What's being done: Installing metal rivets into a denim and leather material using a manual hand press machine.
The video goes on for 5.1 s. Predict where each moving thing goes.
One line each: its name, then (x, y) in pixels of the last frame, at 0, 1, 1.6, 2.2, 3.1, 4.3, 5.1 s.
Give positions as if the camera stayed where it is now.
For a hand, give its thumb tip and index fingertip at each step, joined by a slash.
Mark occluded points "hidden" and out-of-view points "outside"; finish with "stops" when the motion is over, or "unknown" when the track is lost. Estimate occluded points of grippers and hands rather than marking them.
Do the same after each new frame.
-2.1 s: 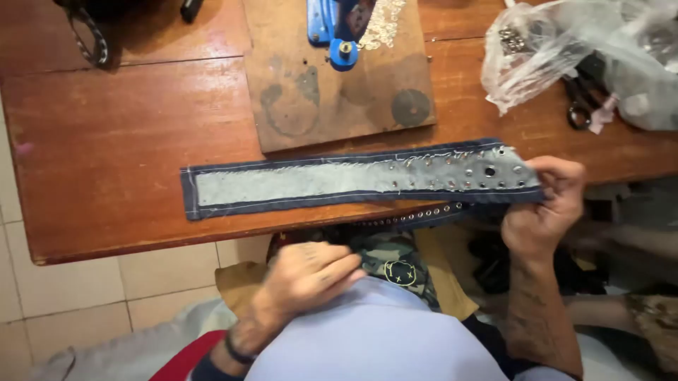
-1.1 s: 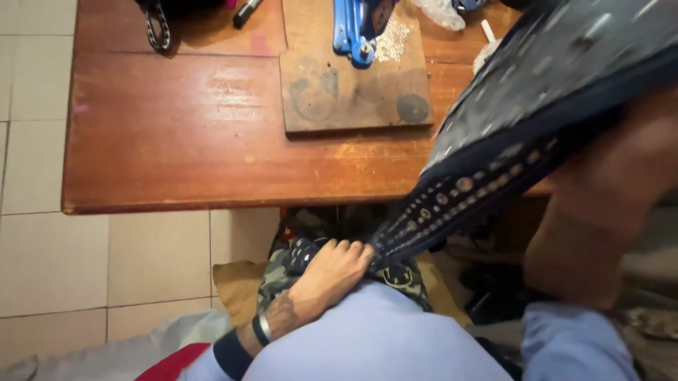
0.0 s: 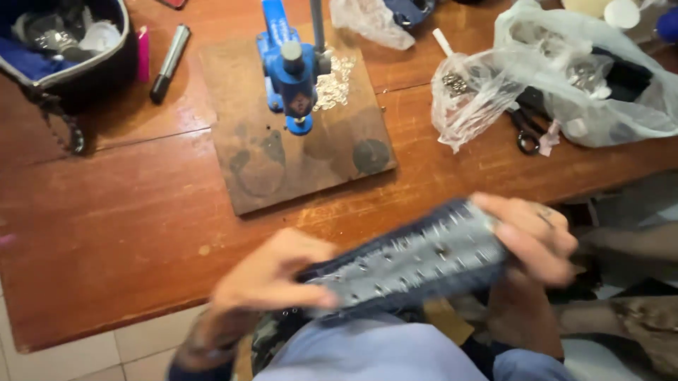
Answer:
denim strip with metal eyelets: (408, 265) (340, 214) (325, 217) (316, 215) (321, 209) (323, 130) (323, 130)
small metal eyelet: hidden (390, 109) (310, 113) (312, 110) (312, 110) hidden hidden
left hand: (330, 305)/(328, 284) (248, 243)/(252, 220) (246, 241)/(256, 225) (250, 244)/(251, 229) (298, 205)/(292, 190) (298, 111)/(299, 120) (297, 107)/(297, 126)
right hand: (473, 224)/(504, 226) (385, 115)/(386, 106) (305, 112)/(312, 89) (343, 180)/(342, 161) (327, 195)/(323, 184) (322, 104)/(317, 106) (323, 103)/(319, 105)

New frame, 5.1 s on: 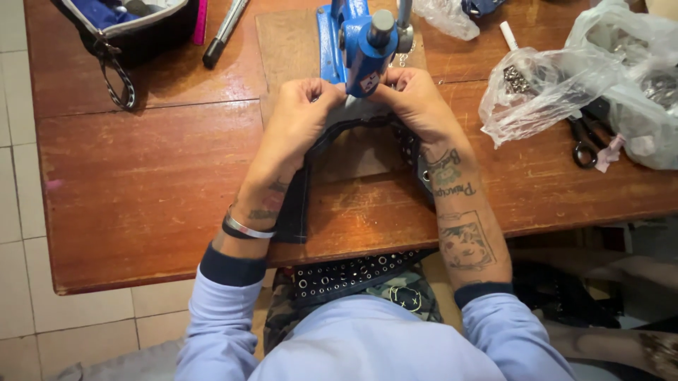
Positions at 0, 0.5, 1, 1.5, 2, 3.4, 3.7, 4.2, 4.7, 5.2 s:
denim strip with metal eyelets: (366, 112) (365, 114) (362, 113) (364, 112) (369, 113) (372, 119) (387, 118) (386, 114) (383, 113) (374, 115)
left hand: (343, 85)/(339, 105) (343, 89)/(339, 95) (345, 93)/(341, 98) (346, 95)/(339, 72) (358, 106)/(352, 93) (358, 105)/(352, 78) (361, 105)/(350, 87) (360, 102)/(350, 88) (359, 102)/(351, 86) (358, 103)/(352, 83)
right hand: (369, 84)/(364, 86) (364, 91)/(359, 85) (364, 95)/(359, 81) (366, 90)/(361, 82) (371, 84)/(368, 70) (381, 96)/(375, 85) (441, 65)/(450, 42) (421, 83)/(437, 73) (434, 76)/(438, 75) (373, 90)/(373, 73)

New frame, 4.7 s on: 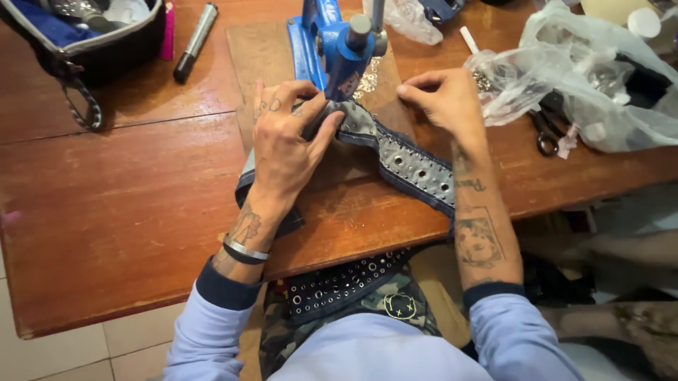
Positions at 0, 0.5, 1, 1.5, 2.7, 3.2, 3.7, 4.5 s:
denim strip with metal eyelets: (362, 125) (354, 128) (352, 136) (354, 132) (343, 130) (402, 172) (341, 150) (300, 118)
metal lever of the blue hand press: (378, 15) (378, 15) (378, 15) (378, 15) hidden (562, 89) (427, 157) (499, 120)
right hand: (404, 87)/(407, 86) (352, 104)/(350, 88) (341, 105)/(342, 89) (341, 105)/(339, 88) (335, 111)/(337, 96) (359, 98)/(357, 68) (398, 155)/(378, 101) (347, 120)/(345, 97)

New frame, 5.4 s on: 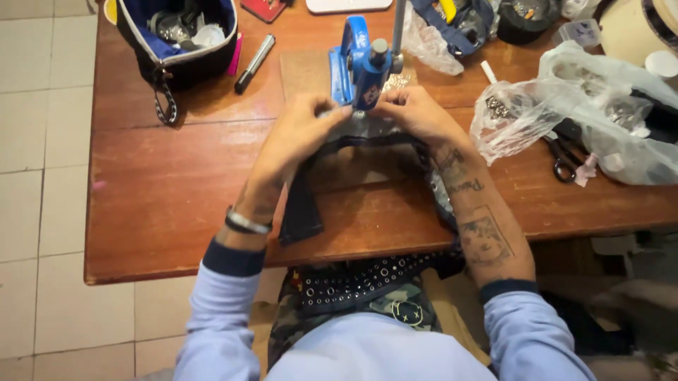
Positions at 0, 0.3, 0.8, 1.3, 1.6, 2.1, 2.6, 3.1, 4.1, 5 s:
denim strip with metal eyelets: (366, 129) (364, 128) (368, 132) (350, 175) (346, 178) (357, 177) (372, 179) (379, 178) (369, 175) (356, 173)
small metal eyelet: hidden hidden hidden hidden hidden hidden hidden hidden (489, 100) (363, 106)
left hand: (347, 112)/(338, 118) (353, 113)/(355, 119) (347, 115)/(354, 118) (325, 168)/(310, 167) (322, 173)/(309, 153) (331, 194)/(333, 170) (329, 197)/(332, 176) (330, 191)/(335, 173) (326, 190)/(331, 172) (323, 190)/(327, 171)
right hand: (374, 105)/(370, 114) (364, 107)/(364, 111) (373, 111)/(366, 112) (358, 155)/(369, 154) (354, 159)/(371, 151) (370, 149)/(382, 138) (495, 103)/(499, 95) (498, 111)/(500, 101) (494, 96)/(487, 91) (369, 108)/(374, 98)

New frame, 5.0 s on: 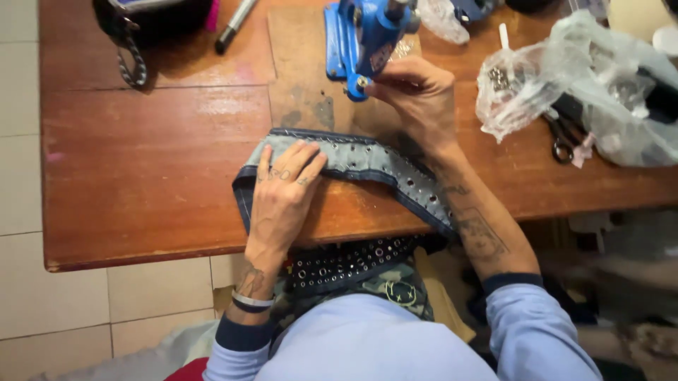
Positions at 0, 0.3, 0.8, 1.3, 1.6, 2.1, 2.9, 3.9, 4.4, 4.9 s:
denim strip with metal eyelets: (353, 158) (353, 156) (357, 160) (367, 148) (376, 107) (377, 91) (371, 93) (390, 95) (392, 97) (402, 97)
left hand: (316, 176)/(322, 156) (315, 178)/(323, 156) (322, 180)/(319, 148) (324, 140)/(320, 129) (334, 95)/(331, 93) (337, 65)/(331, 63) (349, 87)/(334, 65) (369, 95)/(370, 81) (370, 96)/(371, 78) (373, 97)/(366, 81)
right hand: (371, 86)/(377, 74) (361, 84)/(364, 72) (380, 119)/(386, 88) (388, 148)/(388, 135) (389, 92)/(381, 87) (383, 73)/(374, 67) (376, 82)/(371, 66) (379, 76)/(379, 59) (379, 81)/(384, 51) (441, 60)/(450, 48)

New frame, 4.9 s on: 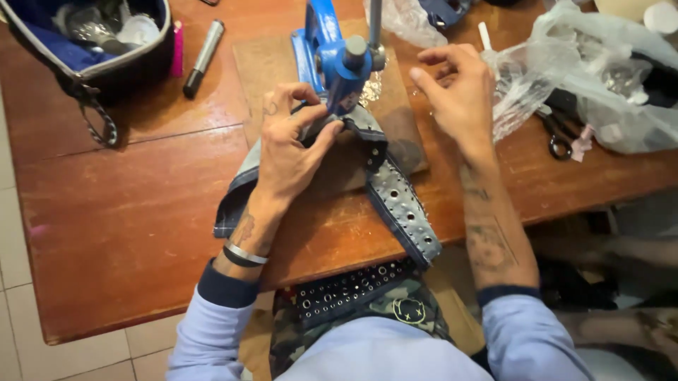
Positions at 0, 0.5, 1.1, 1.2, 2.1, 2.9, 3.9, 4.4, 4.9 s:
denim strip with metal eyelets: (367, 127) (367, 129) (362, 127) (362, 130) (348, 130) (354, 133) (345, 136) (338, 127) (389, 211)
metal lever of the blue hand press: (376, 21) (376, 21) (376, 21) (376, 21) (376, 21) (376, 21) (376, 21) (362, 25) (489, 89)
left hand: (338, 129)/(328, 114) (337, 129)/(328, 114) (334, 129)/(325, 112) (335, 128)/(325, 111) (332, 129)/(324, 108) (331, 129)/(324, 108) (324, 128)/(310, 87) (349, 74)/(351, 12) (531, 172)/(546, 124)
right hand: (408, 77)/(416, 62) (394, 52)/(397, 53) (398, 52)/(396, 58) (396, 60)/(397, 63) (348, 106)/(350, 98) (339, 117)/(334, 103) (333, 116)/(331, 100) (328, 113)/(330, 101) (348, 106)/(362, 49)

